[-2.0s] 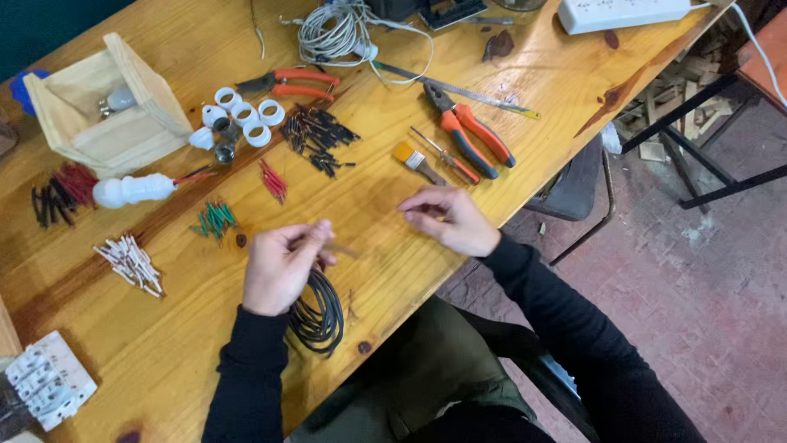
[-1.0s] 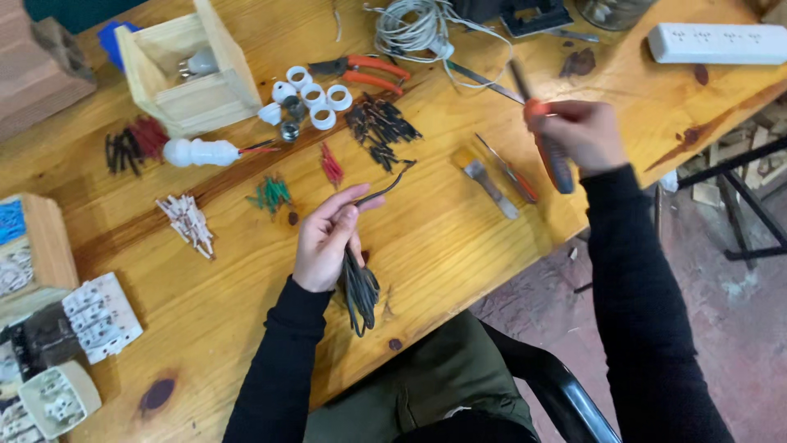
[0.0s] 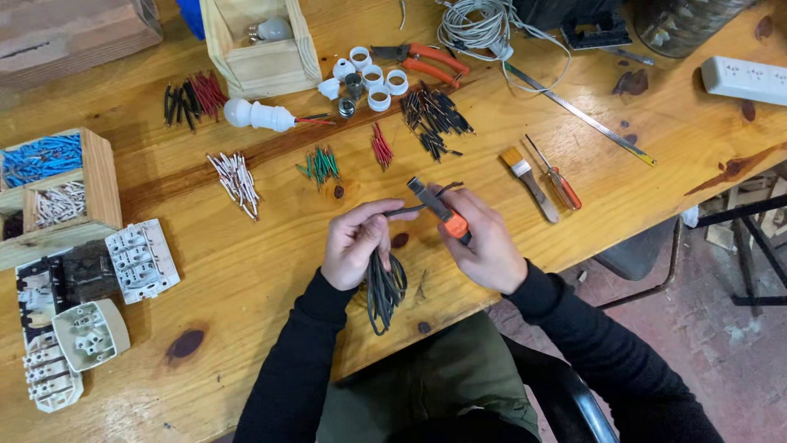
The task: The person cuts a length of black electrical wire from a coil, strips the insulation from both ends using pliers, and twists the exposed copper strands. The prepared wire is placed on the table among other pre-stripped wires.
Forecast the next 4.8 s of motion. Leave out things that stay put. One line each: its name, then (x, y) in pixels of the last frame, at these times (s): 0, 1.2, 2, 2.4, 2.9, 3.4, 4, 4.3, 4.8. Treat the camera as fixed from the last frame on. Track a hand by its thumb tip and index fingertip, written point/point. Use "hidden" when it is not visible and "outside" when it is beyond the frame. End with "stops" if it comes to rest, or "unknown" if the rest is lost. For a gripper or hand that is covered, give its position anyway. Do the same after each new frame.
coil of black wire: (385, 288) (388, 285) (388, 281) (388, 278) (385, 273) (378, 270) (375, 266) (370, 271) (370, 272)
orange and grey pliers: (448, 217) (448, 212) (442, 221) (449, 209) (436, 195) (428, 210) (420, 202) (415, 197) (470, 175)
left hand: (383, 216)/(403, 203) (381, 213)/(400, 205) (375, 213)/(393, 209) (372, 207)/(389, 201) (361, 198)/(377, 190) (354, 196)/(372, 192) (347, 196)/(364, 191) (345, 195)/(359, 191) (340, 189)/(352, 191)
right hand: (440, 227)/(431, 193) (444, 229)/(428, 188) (450, 233)/(432, 187) (456, 230)/(430, 192) (440, 225)/(422, 194) (433, 241)/(428, 201) (426, 225)/(424, 205) (425, 223)/(423, 199) (480, 203)/(476, 187)

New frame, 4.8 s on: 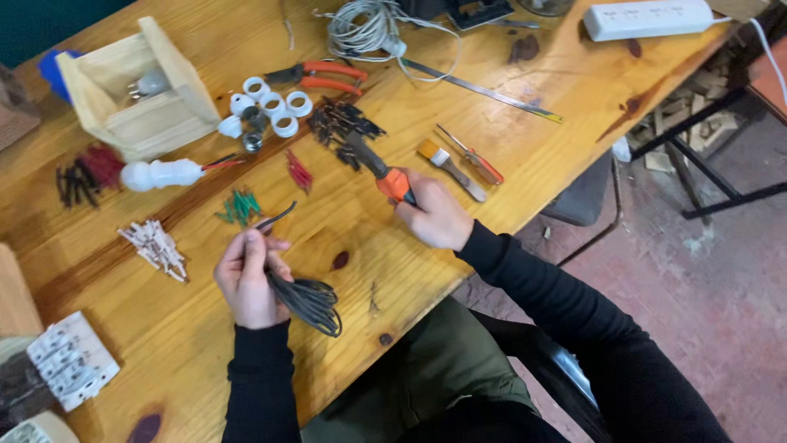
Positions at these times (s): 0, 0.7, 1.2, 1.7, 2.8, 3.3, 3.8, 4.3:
coil of black wire: (307, 304) (368, 266) (463, 188) (453, 188) (342, 248) (345, 274) (340, 284) (325, 315)
orange and grey pliers: (389, 178) (395, 211) (424, 221) (424, 221) (424, 221) (424, 221) (390, 214) (378, 238)
tiny dark wire offcut: hidden hidden hidden (553, 54) (455, 110) stops
left hand: (253, 231)/(266, 230) (303, 207)/(315, 194) (421, 115)/(434, 132) (404, 123)/(420, 134) (279, 216)/(297, 200) (284, 232)/(308, 225) (280, 235)/(306, 229) (268, 235)/(284, 234)
right hand: (398, 206)/(392, 191) (403, 223)/(409, 183) (595, 43)/(602, 47) (569, 50)/(563, 53) (366, 213)/(352, 208) (352, 249)/(333, 248) (405, 243)/(410, 189) (409, 211)/(413, 190)

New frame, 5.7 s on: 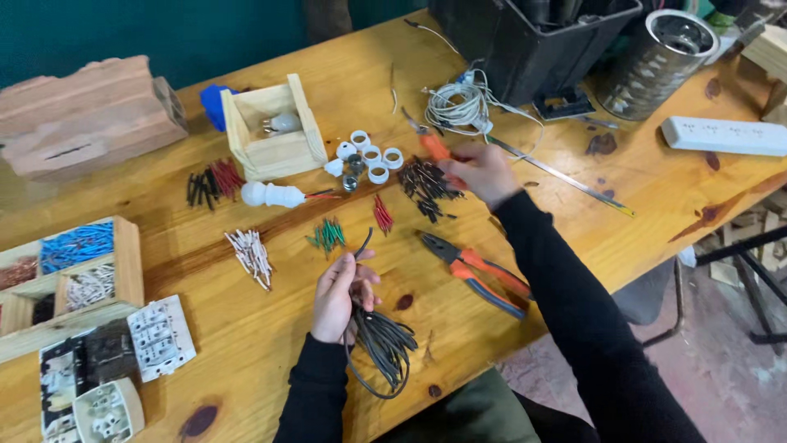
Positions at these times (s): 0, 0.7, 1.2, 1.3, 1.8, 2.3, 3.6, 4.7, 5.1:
coil of black wire: (381, 347) (357, 366) (380, 332) (370, 341) (348, 338) (346, 337) (346, 333) (390, 342) (396, 344)
orange-handled shears: (434, 148) (388, 211) (376, 223) (384, 228) (367, 276) (359, 284) (352, 283) (409, 253) (403, 251)
left hand: (351, 257)/(371, 251) (328, 260)/(346, 261) (326, 256)/(338, 251) (329, 261)/(345, 259) (328, 265)/(346, 266) (336, 265)/(348, 275) (345, 270)/(343, 259) (374, 278)/(389, 295) (382, 279)/(398, 293)
right hand: (439, 164)/(442, 162) (385, 245)/(384, 212) (410, 235)/(375, 209) (415, 261)/(375, 209) (368, 285)/(357, 266) (364, 290)/(356, 271) (362, 286)/(357, 272) (400, 232)/(395, 229) (395, 241)/(388, 238)

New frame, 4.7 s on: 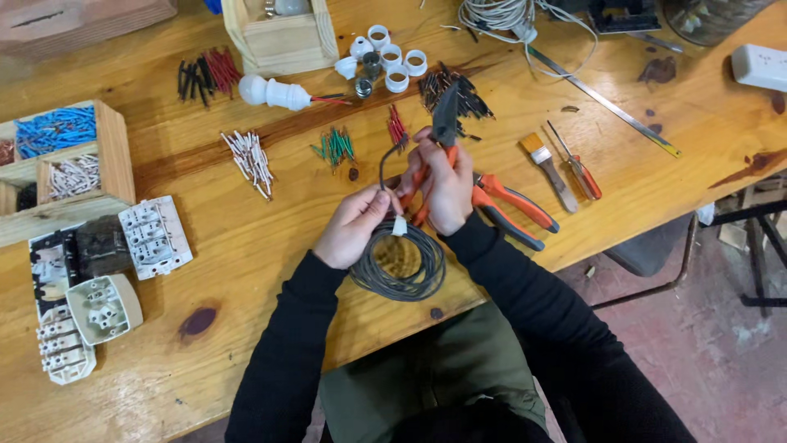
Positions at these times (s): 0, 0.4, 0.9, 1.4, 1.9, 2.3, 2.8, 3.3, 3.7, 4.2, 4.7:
coil of black wire: (398, 261) (405, 263) (378, 239) (385, 234) (394, 244) (395, 266) (397, 271) (400, 266) (395, 274) (401, 270) (404, 268)
orange and grey pliers: (498, 204) (498, 204) (498, 204) (492, 189) (462, 191) (456, 196) (447, 206) (437, 213) stops
orange-handled shears: (441, 150) (431, 151) (416, 201) (436, 219) stops
left hand: (387, 192)/(402, 212) (397, 193)/(412, 210) (364, 175)/(380, 196) (369, 178)/(384, 184) (377, 184)/(393, 193) (384, 190)/(399, 197) (392, 196)/(407, 203) (392, 196)/(406, 203) (391, 194)/(405, 205) (394, 198)/(407, 208) (399, 197)/(411, 209)
right hand: (422, 142)/(417, 138) (414, 154)/(406, 150) (421, 217)/(427, 183) (489, 209)/(500, 178) (489, 195)/(441, 165) (485, 192)/(438, 182) (474, 204)/(434, 198) (459, 212)/(425, 201) (457, 218)/(429, 217) (467, 234)/(446, 220) (455, 227)/(453, 215)

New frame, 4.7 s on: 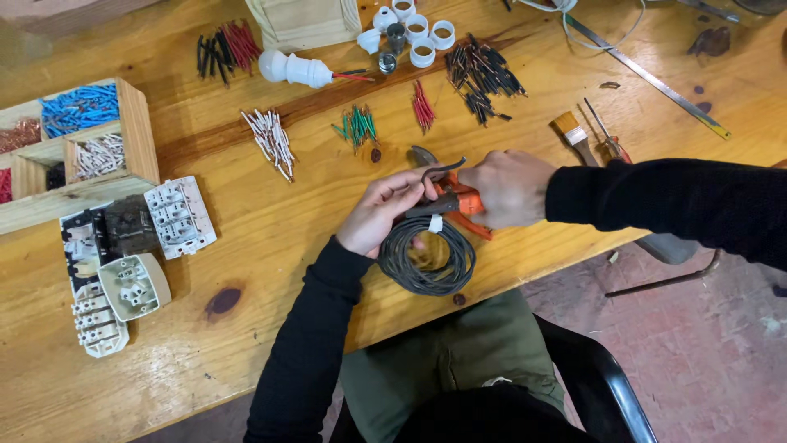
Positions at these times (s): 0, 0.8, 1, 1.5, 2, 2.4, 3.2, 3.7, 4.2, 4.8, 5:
coil of black wire: (427, 255) (419, 239) (421, 240) (424, 239) (430, 231) (438, 242) (489, 167) (523, 77) outside outside outside
orange and grey pliers: (461, 202) (442, 183) (442, 183) (444, 185) (472, 183) (485, 187) (533, 198) (534, 189) (534, 189) (518, 183) (520, 184)
left hand: (424, 182)/(436, 195) (429, 198)/(422, 175) (432, 197)/(423, 171) (434, 199)/(414, 156) (391, 160)/(405, 167) (441, 228)/(449, 216) (455, 166)/(466, 141) (500, 131)/(476, 92) (453, 117)/(452, 123) (355, 199)/(345, 177) (341, 204)/(341, 204)
right hand: (479, 214)/(477, 200) (475, 194)/(469, 171) (490, 198)/(484, 169) (478, 195)/(484, 174) (497, 200)/(503, 183) (509, 212)/(524, 211) (524, 207)/(552, 151) (535, 113)/(530, 86) outside (524, 206)/(522, 165) (522, 213)/(532, 170)

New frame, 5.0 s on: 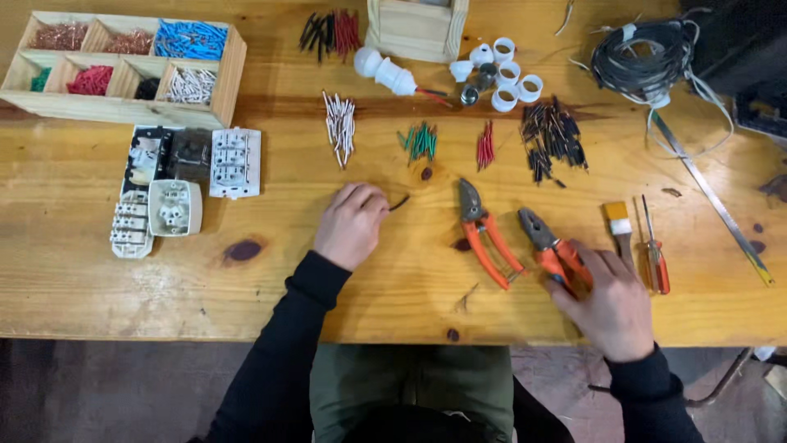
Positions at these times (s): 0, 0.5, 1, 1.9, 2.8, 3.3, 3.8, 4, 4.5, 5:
orange and grey pliers: (556, 255) (585, 246) stops
orange-handled shears: (483, 231) (483, 231) (473, 174) (465, 204) (466, 202) (458, 204) (477, 194) (478, 196) (465, 204) (455, 213)
short length of black wire: (390, 208) (394, 198) (399, 176) (416, 188) (411, 180) (385, 172) (418, 171) (418, 175) stops
left hand: (383, 210)/(383, 209) (384, 216)/(390, 207) (384, 141)/(419, 147) (402, 162)/(420, 177) (404, 156)/(414, 142) (378, 144)/(397, 140) (418, 173)/(425, 180) (421, 173)/(427, 171) (412, 173)/(427, 174) (429, 183)/(427, 180)
right hand: (548, 283)/(572, 246) (497, 267)/(521, 236) (455, 217)/(474, 175) (433, 227)/(442, 197) (428, 221)/(440, 193) (438, 226)/(431, 195) (462, 216)/(446, 167) (474, 211)/(447, 175) (443, 213)/(454, 171) (441, 224)/(442, 188)

